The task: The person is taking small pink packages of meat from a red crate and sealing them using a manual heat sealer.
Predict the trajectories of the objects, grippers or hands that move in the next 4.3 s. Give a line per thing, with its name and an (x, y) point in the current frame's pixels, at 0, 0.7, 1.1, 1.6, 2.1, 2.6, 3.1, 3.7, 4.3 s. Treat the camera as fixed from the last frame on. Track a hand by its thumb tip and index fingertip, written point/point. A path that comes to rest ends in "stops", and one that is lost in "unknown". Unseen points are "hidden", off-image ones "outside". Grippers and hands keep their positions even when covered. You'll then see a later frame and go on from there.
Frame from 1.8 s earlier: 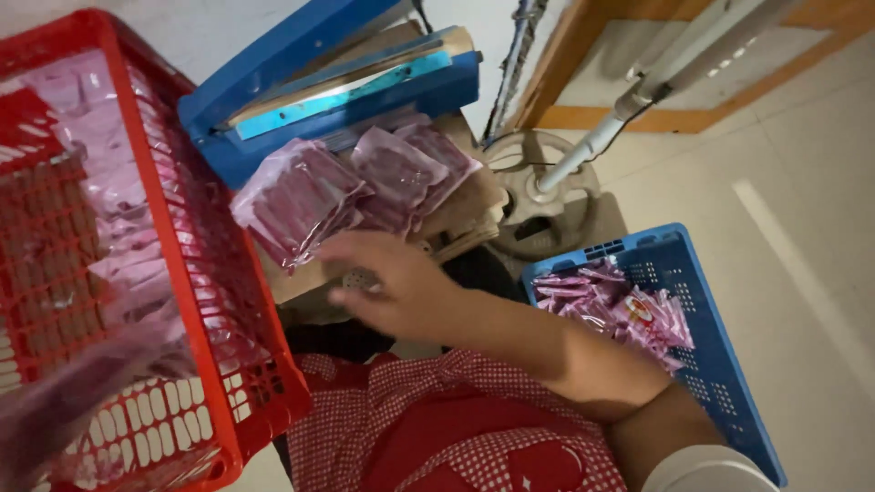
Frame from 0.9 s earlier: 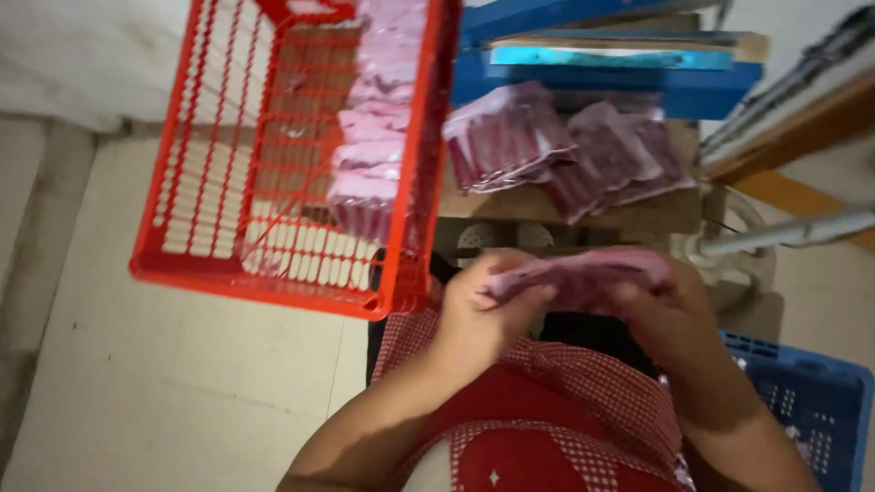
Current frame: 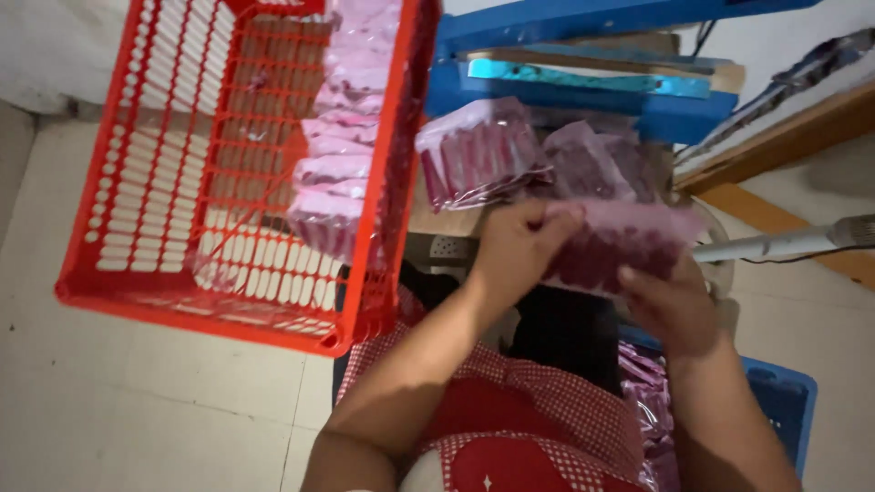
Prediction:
pink meat package: (615, 246) (594, 101) (599, 115) (603, 116) (593, 101) (600, 113) (594, 114) (586, 94) (495, 139)
blue heat sealer lever with black grip: (608, 16) (608, 16) (636, 46) (634, 52) (656, 17) (618, 49) (615, 50) (650, 7) outside
left hand: (577, 212)/(568, 232) outside (665, 12)/outside (685, 8)/(663, 15) outside outside/(646, 18) (685, 2)/(655, 12) outside (292, 110)/(290, 102)
right hand: (618, 270)/(615, 223) (600, 108)/(586, 96) (605, 106)/(586, 95) (602, 108)/(583, 95) (604, 105)/(590, 97) (607, 99)/(586, 92) (605, 114)/(595, 103) (606, 100)/(599, 96) (519, 146)/(551, 89)

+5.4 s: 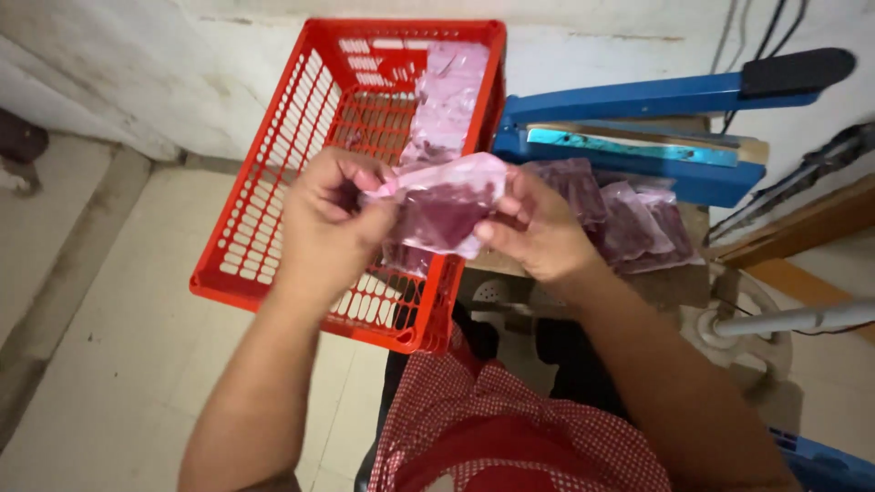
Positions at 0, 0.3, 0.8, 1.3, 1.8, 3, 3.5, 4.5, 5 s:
pink meat package: (444, 205) (525, 225) (633, 273) (674, 228) (634, 159) (639, 176) (630, 172) (628, 164) (634, 159)
blue heat sealer lever with black grip: (677, 96) (677, 96) (677, 96) (677, 96) (677, 96) (650, 122) (657, 115) (661, 111) (674, 89)
left hand: (406, 196)/(384, 185) (480, 224)/(467, 218) (577, 251)/(570, 248) (624, 173)/(628, 189) (607, 80)/(596, 76) (693, 104)/(719, 98) (733, 68)/(687, 95) outside/(693, 42) unknown
right hand: (475, 225)/(489, 180) (584, 190)/(570, 193) (702, 262)/(706, 208) (675, 234)/(680, 205) (649, 147)/(635, 154) (651, 163)/(642, 155) (647, 163)/(639, 157) (653, 163)/(643, 159) (657, 147)/(648, 158)

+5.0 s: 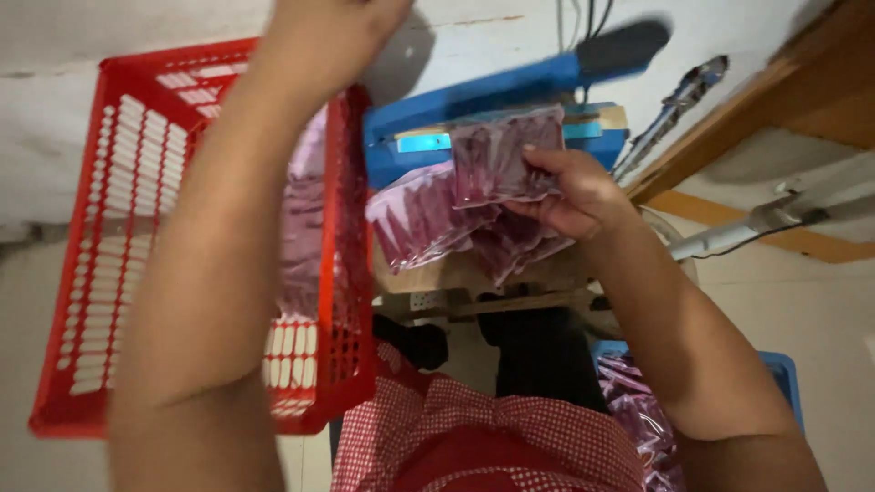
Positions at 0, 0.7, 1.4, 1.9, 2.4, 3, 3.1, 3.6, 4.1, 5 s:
pink meat package: (506, 159) (424, 196) (433, 197) (433, 197) (433, 197) (433, 197) (433, 197) (433, 197) hidden hidden
pink meat package: (288, 288) (300, 296) (283, 320) (317, 272) (472, 249) (526, 174) (523, 158) (534, 150) (517, 159) (515, 159)
right hand: (522, 147)/(518, 156) (439, 205)/(440, 159) (369, 272)/(361, 228) (356, 201)/(352, 210) (512, 212)/(500, 201) (535, 163)/(532, 161) (526, 142)/(521, 153) (548, 147)/(530, 138) (524, 150)/(507, 149) (527, 142)/(514, 153)

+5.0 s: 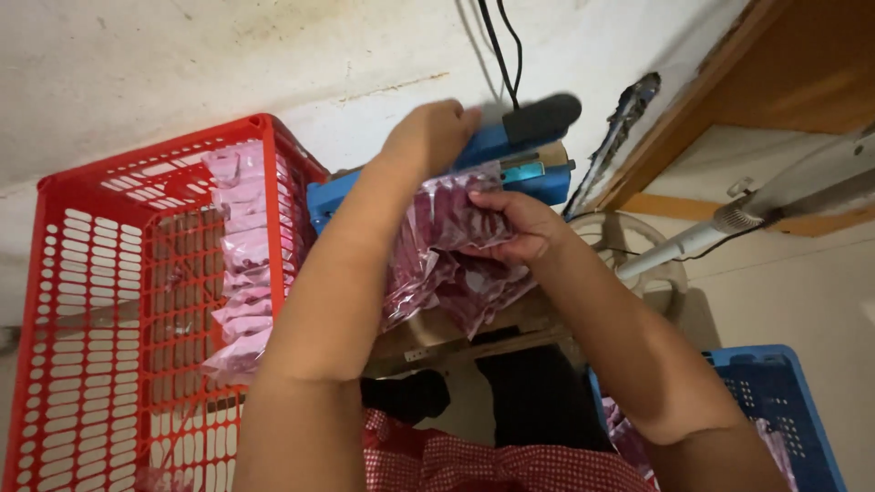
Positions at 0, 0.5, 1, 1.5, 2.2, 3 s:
pink meat package: (462, 208) (466, 220) (461, 218) (472, 202) (390, 257) (453, 282)
blue heat sealer lever with black grip: (451, 154) (442, 164) (443, 168) (443, 137) (408, 248) (408, 248)
stack of pink meat packages: (410, 280) (410, 280) (410, 280) (410, 280) (389, 266) (453, 279)
stack of pink meat packages: (481, 291) (481, 291) (481, 291) (481, 291) (483, 266) (532, 312)
left hand: (478, 108)/(462, 127) (469, 121)/(459, 140) (470, 100)/(460, 130) (444, 60)/(429, 89) (361, 291)/(331, 292) (438, 302)/(424, 285)
right hand: (468, 192)/(459, 202) (468, 203)/(451, 204) (466, 213)/(457, 205) (476, 209)/(471, 196) (483, 260)/(503, 230) (525, 320)/(537, 275)

